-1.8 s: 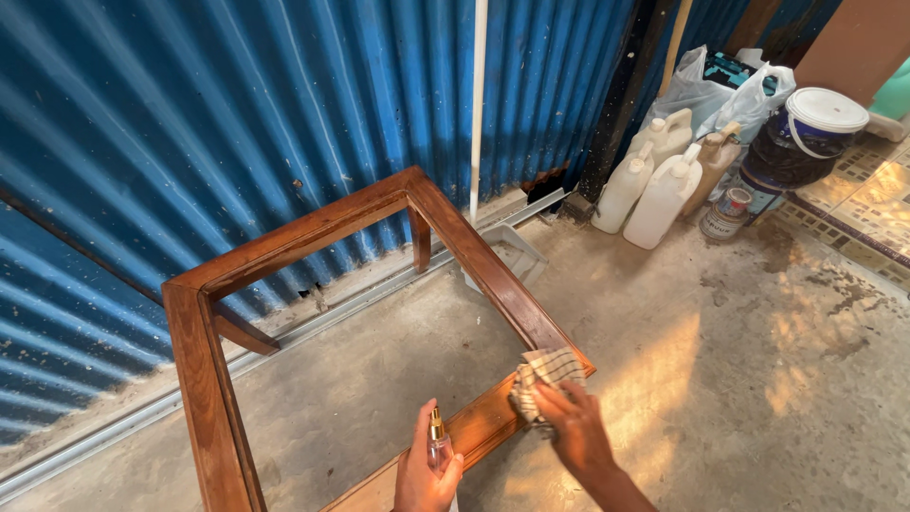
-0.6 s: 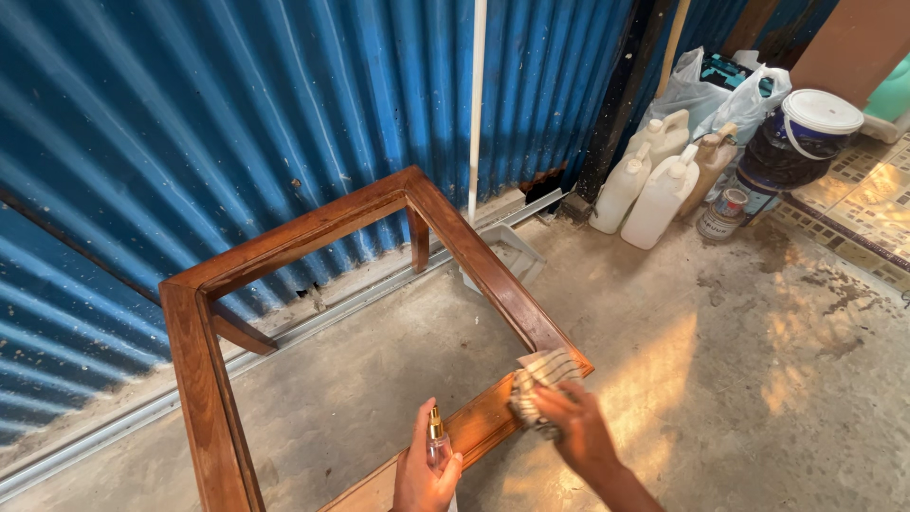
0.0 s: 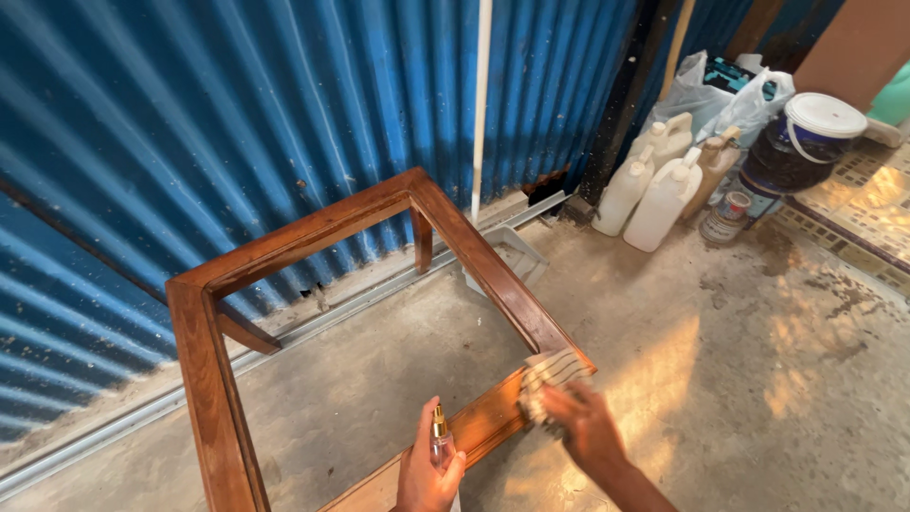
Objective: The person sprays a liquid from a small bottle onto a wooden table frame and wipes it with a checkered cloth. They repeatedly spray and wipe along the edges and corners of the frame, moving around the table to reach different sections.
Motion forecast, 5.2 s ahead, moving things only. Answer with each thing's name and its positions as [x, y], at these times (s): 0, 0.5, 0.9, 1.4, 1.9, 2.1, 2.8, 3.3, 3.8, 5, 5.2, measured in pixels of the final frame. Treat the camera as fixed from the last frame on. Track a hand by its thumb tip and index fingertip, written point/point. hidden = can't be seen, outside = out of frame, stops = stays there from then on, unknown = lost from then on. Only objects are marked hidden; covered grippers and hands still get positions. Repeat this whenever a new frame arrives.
small clear spray bottle with gold top: [442, 448] [441, 446] [440, 446] [441, 446] [443, 444] [442, 445] outside outside outside stops
checkered cloth: [550, 384] [515, 408] [503, 394] [509, 384] [512, 385] [494, 410] [509, 398] [497, 410] [486, 419] [449, 428] [434, 450]
left hand: [456, 454]/[431, 396] [457, 452]/[431, 394] [456, 452]/[431, 393] [457, 451]/[434, 393] [458, 445]/[434, 388] [459, 446]/[434, 384] outside/[369, 449] outside/[345, 454] outside/[339, 454] stops
right hand: [557, 413]/[541, 395] [529, 450]/[506, 420] [503, 438]/[486, 396] [503, 419]/[491, 390] [509, 421]/[494, 385] [502, 457]/[480, 420] [517, 443]/[499, 402] [503, 449]/[488, 411] [496, 455]/[479, 421] [456, 457]/[435, 428] [455, 496]/[423, 457]

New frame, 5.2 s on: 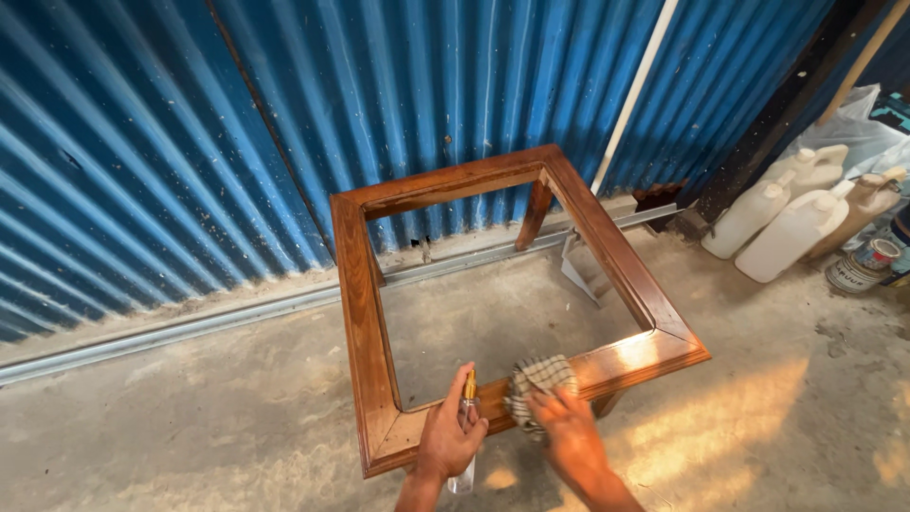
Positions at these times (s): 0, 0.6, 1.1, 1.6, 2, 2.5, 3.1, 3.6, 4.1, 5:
small clear spray bottle with gold top: [468, 415] [471, 415] [471, 415] [470, 415] [471, 415] [460, 422] [401, 437] stops
checkered cloth: [539, 391] [551, 390] [536, 392] [526, 395] [518, 394] [513, 393] [507, 390] [500, 392] [486, 401] [456, 410]
left hand: [481, 419]/[467, 359] [484, 423]/[472, 361] [484, 424]/[473, 361] [484, 421]/[471, 360] [482, 424]/[471, 362] [470, 428]/[460, 367] [415, 441]/[398, 380] stops
right hand: [552, 436]/[529, 394] [560, 430]/[540, 393] [542, 449]/[523, 394] [532, 444]/[514, 399] [524, 442]/[501, 403] [519, 439]/[500, 401] [510, 433]/[493, 390] [499, 433]/[488, 394] [486, 436]/[473, 406] [466, 457]/[443, 424]

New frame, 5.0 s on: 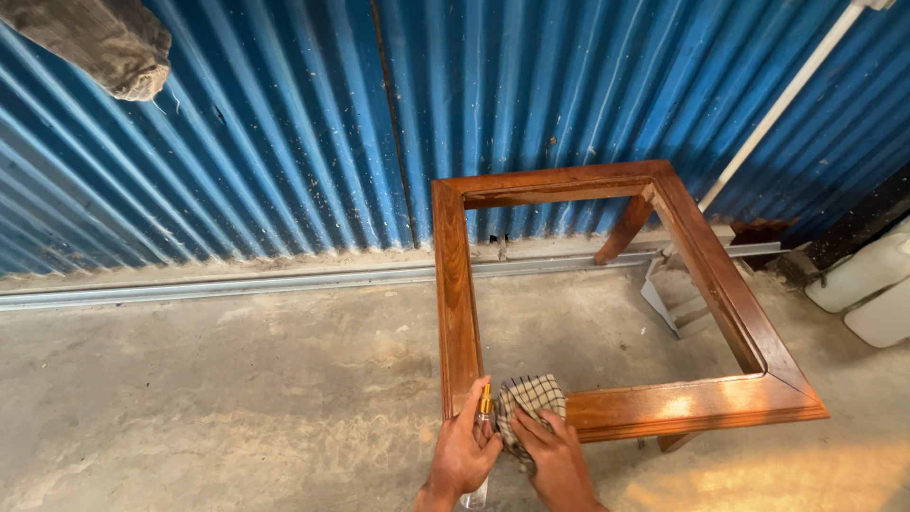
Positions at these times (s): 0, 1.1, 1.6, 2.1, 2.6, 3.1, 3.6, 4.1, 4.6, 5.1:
small clear spray bottle with gold top: [482, 430] [527, 426] [531, 433] [464, 433] [464, 433] [447, 444] [431, 442] stops
checkered cloth: [529, 411] [568, 416] [568, 420] [562, 399] [544, 397] [523, 394] [508, 396] [491, 400] [480, 400] [478, 408]
left hand: [494, 433]/[484, 371] [530, 449]/[541, 384] [524, 450]/[543, 393] [470, 440]/[467, 376] [466, 442]/[470, 381] [449, 456]/[452, 396] [437, 452]/[432, 391] [439, 448]/[431, 388] [440, 444]/[430, 382] [440, 442]/[428, 380]
right hand: [533, 459]/[516, 421] [572, 436]/[564, 412] [570, 439]/[562, 412] [564, 437]/[550, 400] [535, 450]/[541, 399] [525, 437]/[519, 398] [513, 432]/[507, 403] [492, 440]/[483, 402] [492, 428]/[472, 403] [487, 444]/[468, 419]

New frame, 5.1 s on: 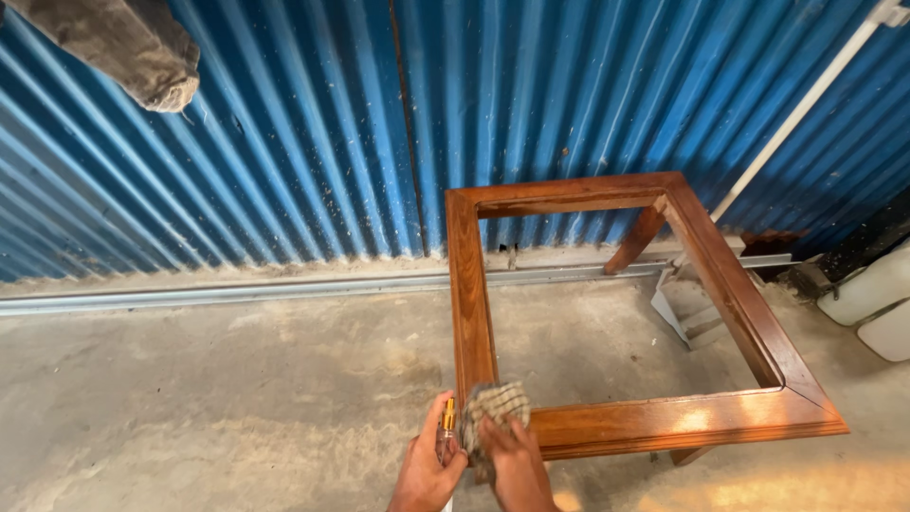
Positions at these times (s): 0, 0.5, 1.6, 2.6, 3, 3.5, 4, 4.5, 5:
small clear spray bottle with gold top: [446, 444] [463, 436] [519, 433] [558, 434] [557, 428] [556, 429] [607, 445] [645, 430] [637, 422]
checkered cloth: [493, 415] [515, 412] [577, 420] [626, 426] [623, 418] [644, 418] [655, 415] [683, 412] [700, 415]
left hand: [458, 448]/[446, 386] [474, 446]/[465, 382] [526, 446]/[525, 384] [569, 447]/[567, 383] [568, 441]/[562, 379] [565, 441]/[560, 378] [614, 457]/[619, 395] [654, 443]/[661, 382] [653, 435]/[641, 373]
right hand: [503, 451]/[483, 426] [521, 447]/[506, 418] [587, 469]/[570, 430] [617, 476]/[614, 433] [618, 475]/[608, 427] [646, 468]/[632, 424] [651, 471]/[639, 418] [676, 457]/[664, 416] [694, 464]/[684, 419]

